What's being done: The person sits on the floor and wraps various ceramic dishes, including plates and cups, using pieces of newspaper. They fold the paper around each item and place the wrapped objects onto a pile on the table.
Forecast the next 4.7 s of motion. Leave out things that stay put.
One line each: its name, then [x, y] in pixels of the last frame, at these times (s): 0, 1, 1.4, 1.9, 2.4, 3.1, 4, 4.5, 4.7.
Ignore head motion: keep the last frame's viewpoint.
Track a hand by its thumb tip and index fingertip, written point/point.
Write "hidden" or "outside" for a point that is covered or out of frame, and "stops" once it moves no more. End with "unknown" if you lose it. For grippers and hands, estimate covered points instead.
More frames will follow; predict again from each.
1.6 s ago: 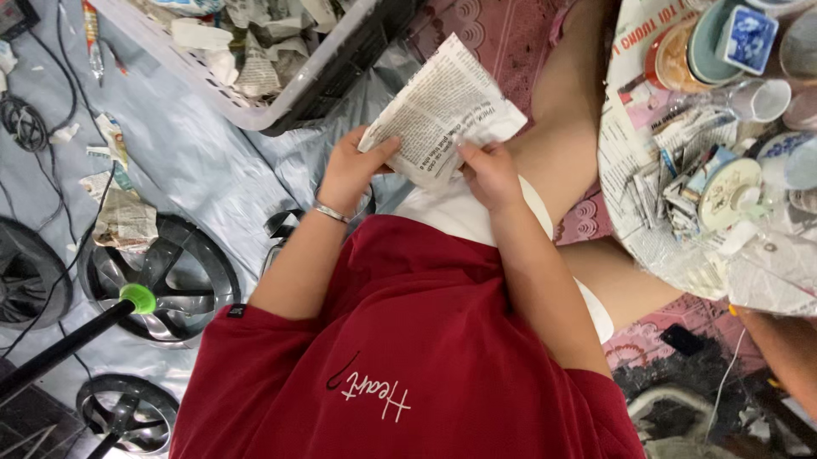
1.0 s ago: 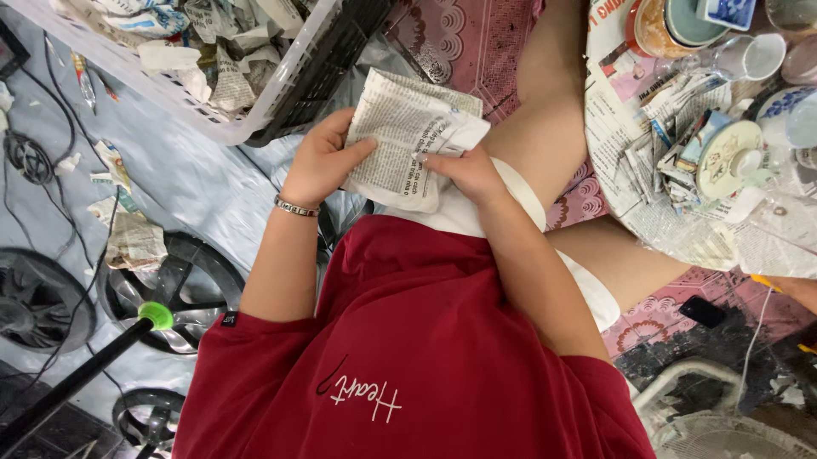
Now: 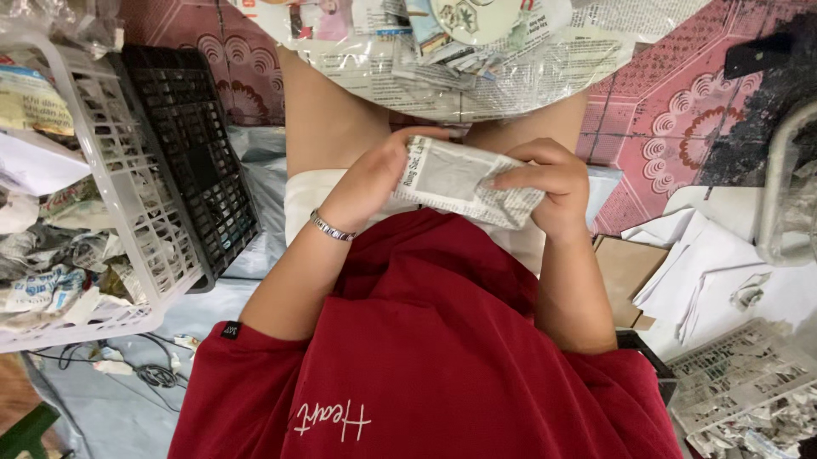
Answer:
folded newspaper piece: [467, 182] [486, 142] [474, 183] [461, 172] [435, 186] outside [465, 4] stops
cream floral ceramic lid: [475, 15] [475, 15] [475, 15] [475, 15] [475, 15] [567, 24] outside outside outside
left hand: [412, 153]/[440, 137] [446, 183]/[440, 114] [446, 173]/[458, 163] [438, 170]/[428, 179] [422, 174]/[426, 150] outside [400, 68]/[399, 28] [385, 69]/[384, 32] [385, 67]/[386, 36]
right hand: [503, 188]/[495, 179] [484, 161]/[490, 136] [483, 171]/[487, 156] [474, 185]/[473, 165] [486, 167]/[468, 151] [567, 39]/[596, 10] [489, 2]/outside [492, 39]/outside outside

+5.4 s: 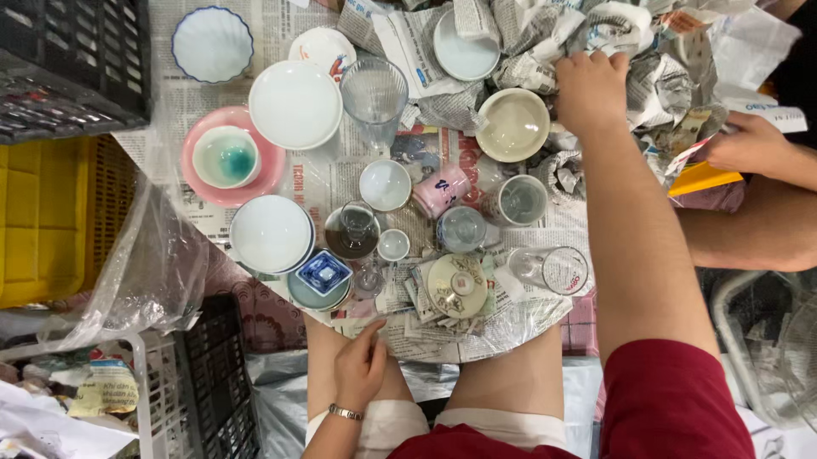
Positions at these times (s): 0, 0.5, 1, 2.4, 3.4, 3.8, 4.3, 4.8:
crumpled newspaper sheet with bold headline: [615, 33] [610, 66] [565, 270] [443, 421] outside outside outside [465, 391]
small clear glass: hidden hidden hidden hidden [588, 358] [601, 281] hidden hidden
left hand: [381, 338]/[381, 320] [376, 343]/[377, 326] [392, 403]/[396, 379] outside outside outside [405, 448]/[410, 433] [410, 455]/[414, 438]
right hand: [563, 96]/[568, 73] [605, 91]/[622, 64] [559, 329]/[576, 307] [463, 437]/[445, 394] [584, 370]/[590, 351] [590, 292]/[606, 272] [584, 297]/[616, 271] [509, 452]/[456, 419]

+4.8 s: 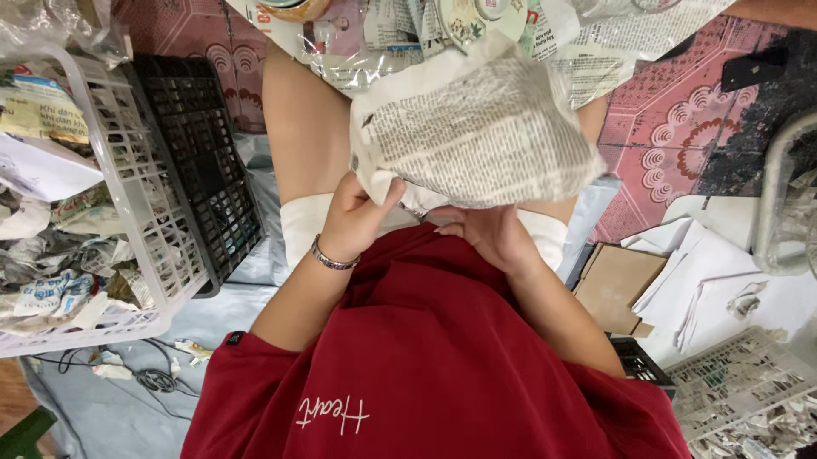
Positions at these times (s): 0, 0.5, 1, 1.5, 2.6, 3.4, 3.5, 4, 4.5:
crumpled newspaper sheet with bold headline: [475, 130] [466, 133] [450, 200] [447, 192] [441, 173] [412, 177] [408, 181] [465, 111] [456, 136]
left hand: [399, 183]/[406, 171] [421, 196]/[423, 178] [419, 174]/[421, 138] [392, 150]/[397, 157] [397, 164]/[372, 99] [366, 155]/[381, 160] [363, 146]/[377, 152] [385, 168]/[404, 153] [379, 139]/[403, 103]
right hand: [509, 199]/[456, 171] [506, 149]/[519, 122] [481, 174]/[483, 135] [494, 174]/[519, 100] [496, 169]/[518, 125] [503, 214]/[476, 210] [499, 213]/[467, 207] [513, 169]/[522, 153] [504, 170]/[503, 147]

